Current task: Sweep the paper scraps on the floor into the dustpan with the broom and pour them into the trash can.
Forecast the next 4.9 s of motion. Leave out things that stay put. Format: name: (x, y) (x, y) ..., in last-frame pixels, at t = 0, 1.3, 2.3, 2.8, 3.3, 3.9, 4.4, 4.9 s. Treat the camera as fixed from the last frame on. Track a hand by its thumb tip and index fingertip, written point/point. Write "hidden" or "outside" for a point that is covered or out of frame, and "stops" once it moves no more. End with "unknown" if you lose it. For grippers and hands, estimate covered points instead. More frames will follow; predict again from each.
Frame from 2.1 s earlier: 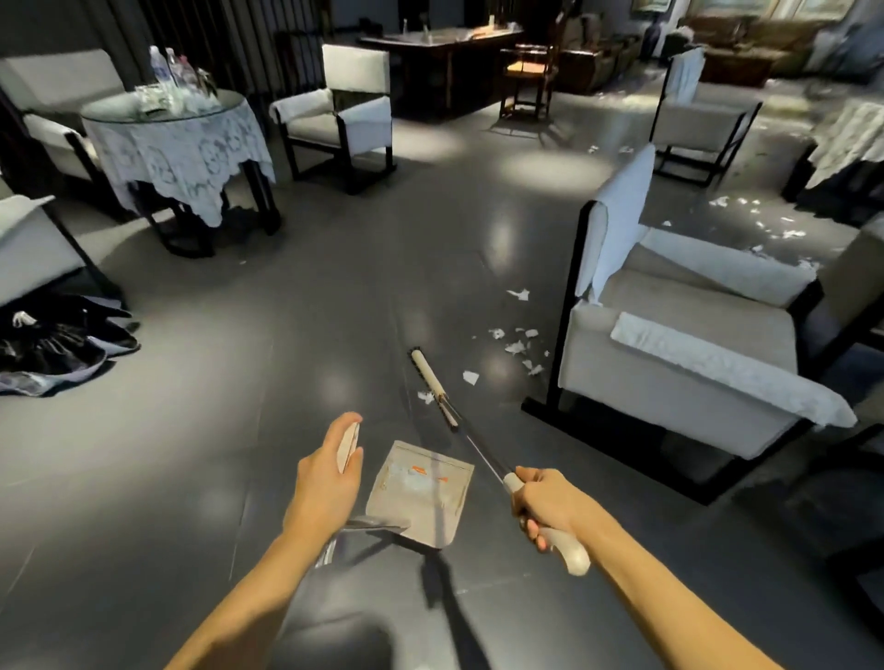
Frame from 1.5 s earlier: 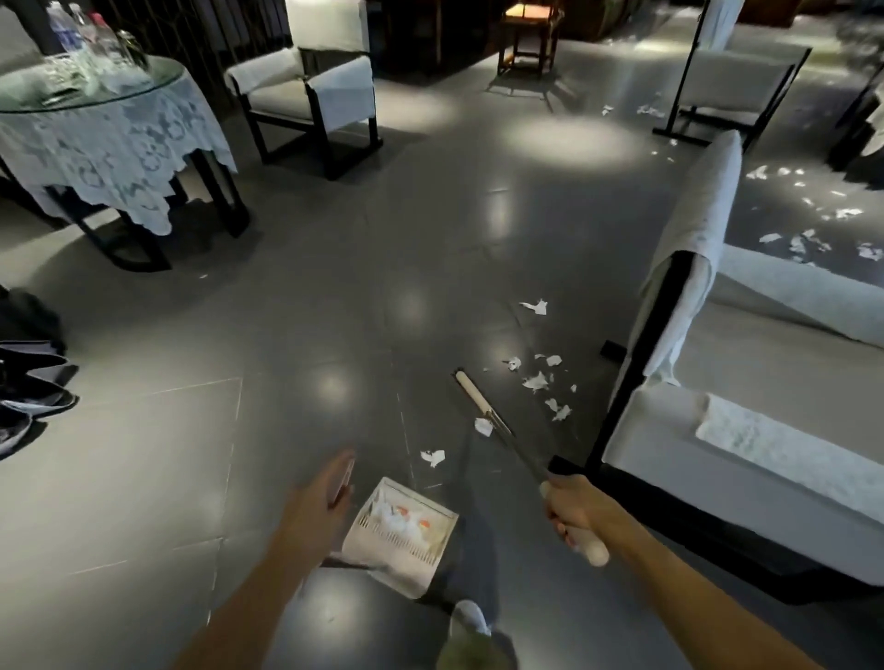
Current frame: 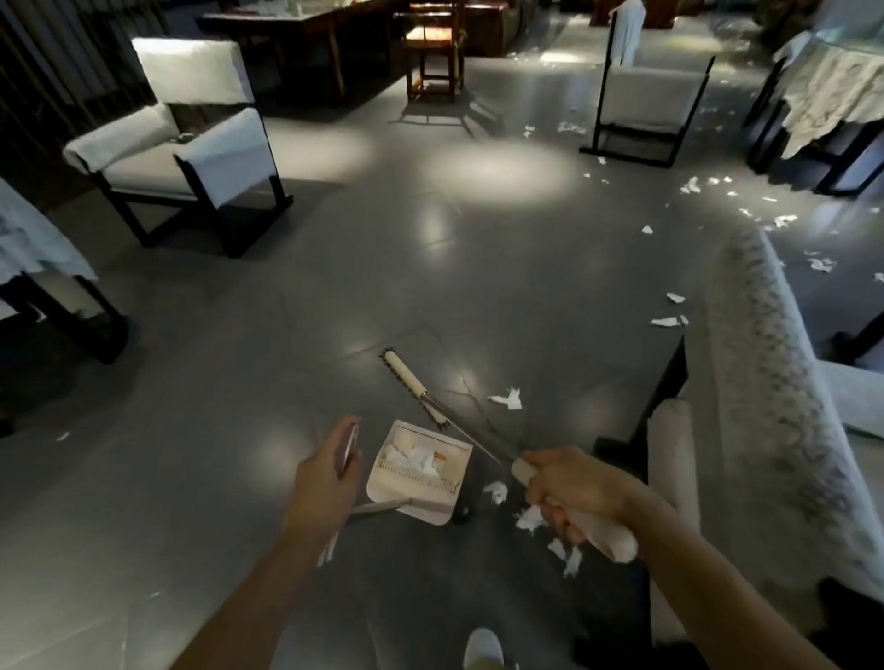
broom with white grip and metal shaft: (477, 442) (669, 115) (767, 46) (796, 31) (806, 12) outside outside outside
beige long-handled dustpan: (416, 475) (635, 121) (736, 56) (772, 42) (792, 18) (788, 8) outside outside
clump of white paper scraps: (417, 461) (635, 117) (737, 53) (774, 40) (794, 15) (789, 6) outside outside
left hand: (356, 452)/(364, 421) (616, 96)/(619, 88) (733, 36)/(738, 28) (768, 23)/(772, 18) (785, 2)/outside outside outside outside
right hand: (529, 492)/(513, 479) (675, 137)/(675, 133) (769, 64)/(769, 57) (803, 42)/(801, 41) (812, 23)/(811, 22) (805, 6)/(801, 8) outside outside

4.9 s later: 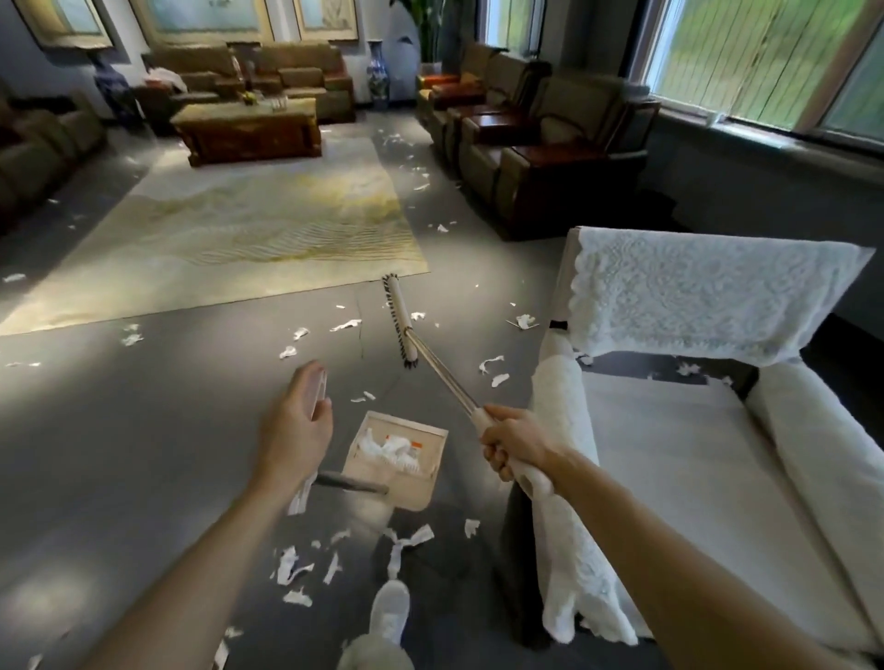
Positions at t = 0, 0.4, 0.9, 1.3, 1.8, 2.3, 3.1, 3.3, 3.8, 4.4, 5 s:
broom with white grip and metal shaft: (449, 377) (453, 247) (511, 183) (529, 153) (572, 126) (618, 104) (647, 102) (650, 101) (648, 98) (646, 94) (647, 101)
beige long-handled dustpan: (392, 463) (411, 276) (469, 185) (492, 149) (538, 116) (592, 92) (629, 97) (638, 94) (635, 94) (635, 94) (639, 107)
clump of white paper scraps: (389, 450) (413, 269) (469, 181) (493, 146) (540, 113) (594, 90) (630, 96) (640, 93) (636, 97) (633, 99) (636, 113)
left hand: (324, 399)/(324, 366) (382, 230)/(387, 211) (448, 157)/(451, 146) (484, 127)/(488, 117) (534, 100)/(540, 91) (593, 76)/(600, 67) (630, 94)/(643, 79) (638, 93)/(649, 78) (627, 111)/(641, 104) (622, 109)/(626, 116) (611, 130)/(611, 133)
right hand: (484, 438)/(472, 410) (465, 286)/(462, 278) (513, 201)/(513, 202) (528, 169)/(531, 167) (564, 138)/(572, 139) (608, 113)/(619, 116) (631, 110)/(643, 112) (633, 108)/(646, 111) (633, 106)/(645, 108) (628, 103)/(641, 105) (630, 109)/(643, 112)

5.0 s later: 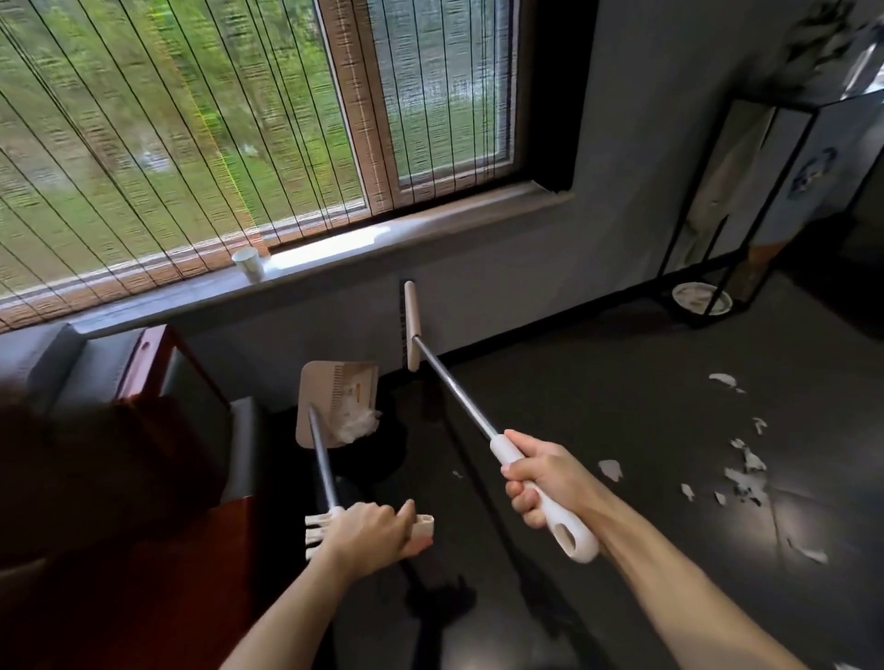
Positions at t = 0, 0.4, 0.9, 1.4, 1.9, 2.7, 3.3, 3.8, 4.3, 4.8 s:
broom with white grip and metal shaft: (460, 394) (467, 401) (468, 411) (465, 403) (474, 415) (489, 416) (546, 413) outside hidden hidden
beige long-handled dustpan: (334, 406) (324, 396) (333, 410) (314, 388) (339, 425) (345, 429) (393, 522) outside hidden hidden
clump of white paper scraps: (355, 421) (350, 416) (349, 428) (334, 420) hidden hidden hidden hidden hidden hidden
left hand: (422, 537)/(391, 529) (409, 496)/(403, 436) (422, 557)/(400, 536) (412, 526)/(384, 502) (439, 563)/(408, 541) (428, 479)/(402, 454) (407, 304)/(402, 210) outside unknown
right hand: (501, 471)/(498, 425) (509, 474)/(505, 429) (518, 489)/(511, 443) (510, 480)/(502, 431) (523, 492)/(513, 445) (534, 489)/(523, 456) (599, 500)/(582, 458) outside unknown

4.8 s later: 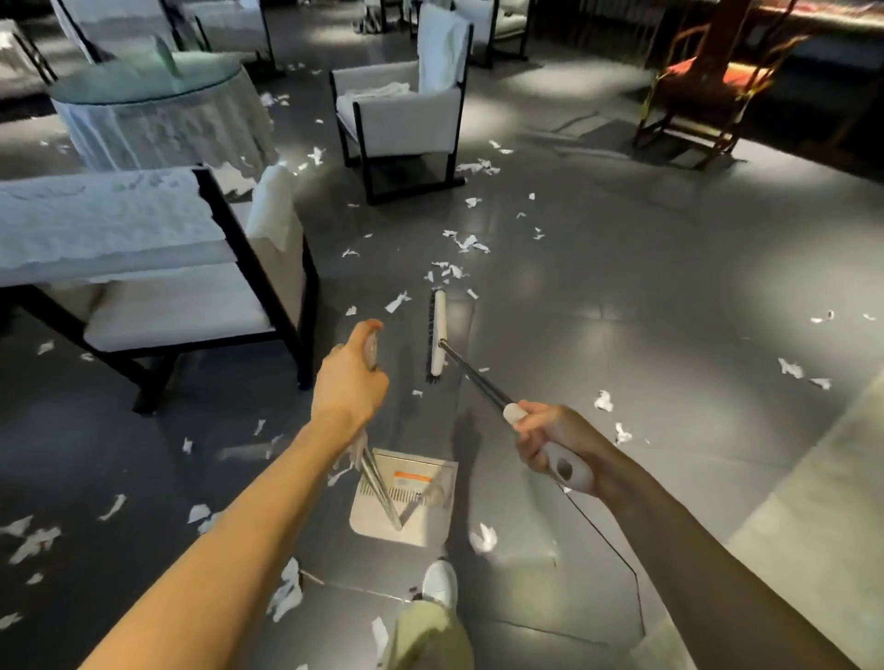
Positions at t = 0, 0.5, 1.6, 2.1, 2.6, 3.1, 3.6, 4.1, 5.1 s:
broom with white grip and metal shaft: (481, 383) (534, 217) (576, 56) (586, 24) (550, 12) outside outside outside outside
beige long-handled dustpan: (403, 499) (478, 274) (556, 81) (571, 51) (550, 28) (506, 12) (454, 4) outside outside
left hand: (363, 370)/(377, 323) (464, 193)/(474, 169) (548, 45)/(554, 33) (552, 19)/(553, 11) (530, 4)/outside outside outside outside outside
right hand: (515, 433)/(511, 412) (556, 247)/(547, 238) (590, 70)/(586, 63) (597, 35)/(594, 29) (561, 20)/(557, 17) (514, 2)/outside outside outside outside

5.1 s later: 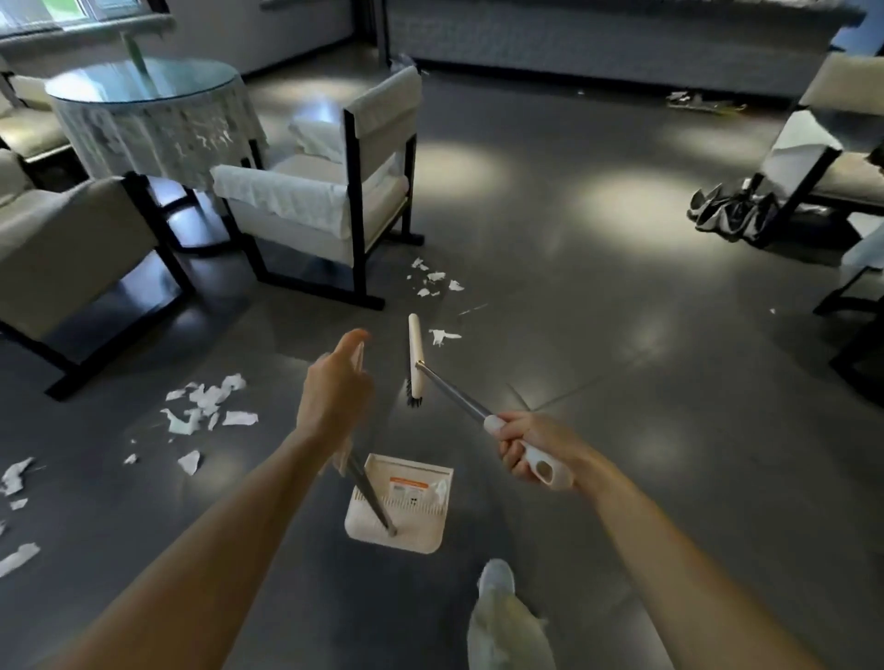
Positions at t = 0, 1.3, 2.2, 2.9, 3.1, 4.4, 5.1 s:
broom with white grip and metal shaft: (457, 394) (481, 179) (493, 204) (470, 186) (460, 199) (468, 166) (461, 158)
beige long-handled dustpan: (399, 504) (460, 220) (471, 213) (456, 213) (446, 219) (449, 201) (453, 165)
long torn white paper scrap: (443, 336) (443, 336) hidden (449, 207) (438, 212) (442, 193) (448, 161)
small white paper scrap: (424, 292) (424, 292) (424, 292) (424, 292) (424, 292) (440, 189) hidden
folded white paper scrap: (437, 276) (437, 276) (437, 276) (437, 276) (437, 276) (437, 276) (442, 152)
left hand: (352, 370)/(361, 326) (438, 215)/(435, 203) (445, 203)/(442, 191) (432, 219)/(428, 200) (423, 219)/(415, 216) (421, 201)/(421, 182) (429, 164)/(428, 148)
right hand: (495, 442)/(484, 417) (500, 185)/(491, 187) (522, 196)/(506, 205) (492, 186)/(484, 195) (481, 201)/(474, 208) (486, 166)/(478, 172) (479, 157)/(476, 165)

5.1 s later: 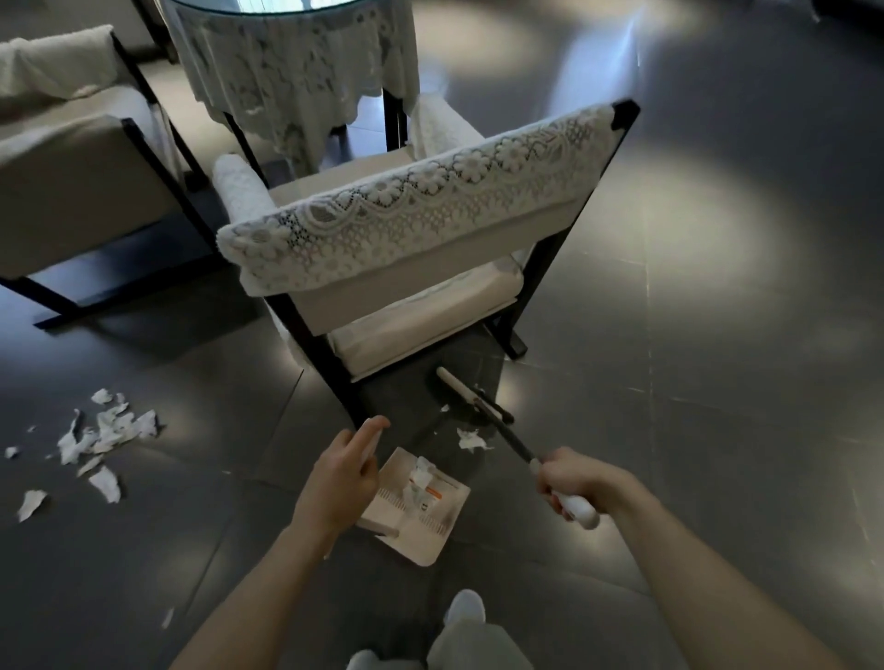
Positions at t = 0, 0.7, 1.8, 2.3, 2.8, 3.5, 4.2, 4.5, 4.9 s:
broom with white grip and metal shaft: (511, 438) (497, 502) (527, 408) (517, 430) (494, 516) outside outside outside outside
beige long-handled dustpan: (414, 508) (393, 541) (480, 426) (463, 448) (442, 498) outside outside outside outside
left hand: (370, 455)/(389, 420) (368, 473)/(385, 439) (439, 376)/(453, 343) (427, 403)/(435, 367) (415, 428)/(423, 389) outside outside outside outside
right hand: (547, 483)/(536, 482) (568, 554)/(545, 507) (585, 433)/(563, 424) (552, 479)/(554, 494) (544, 595)/(540, 589) outside outside outside outside

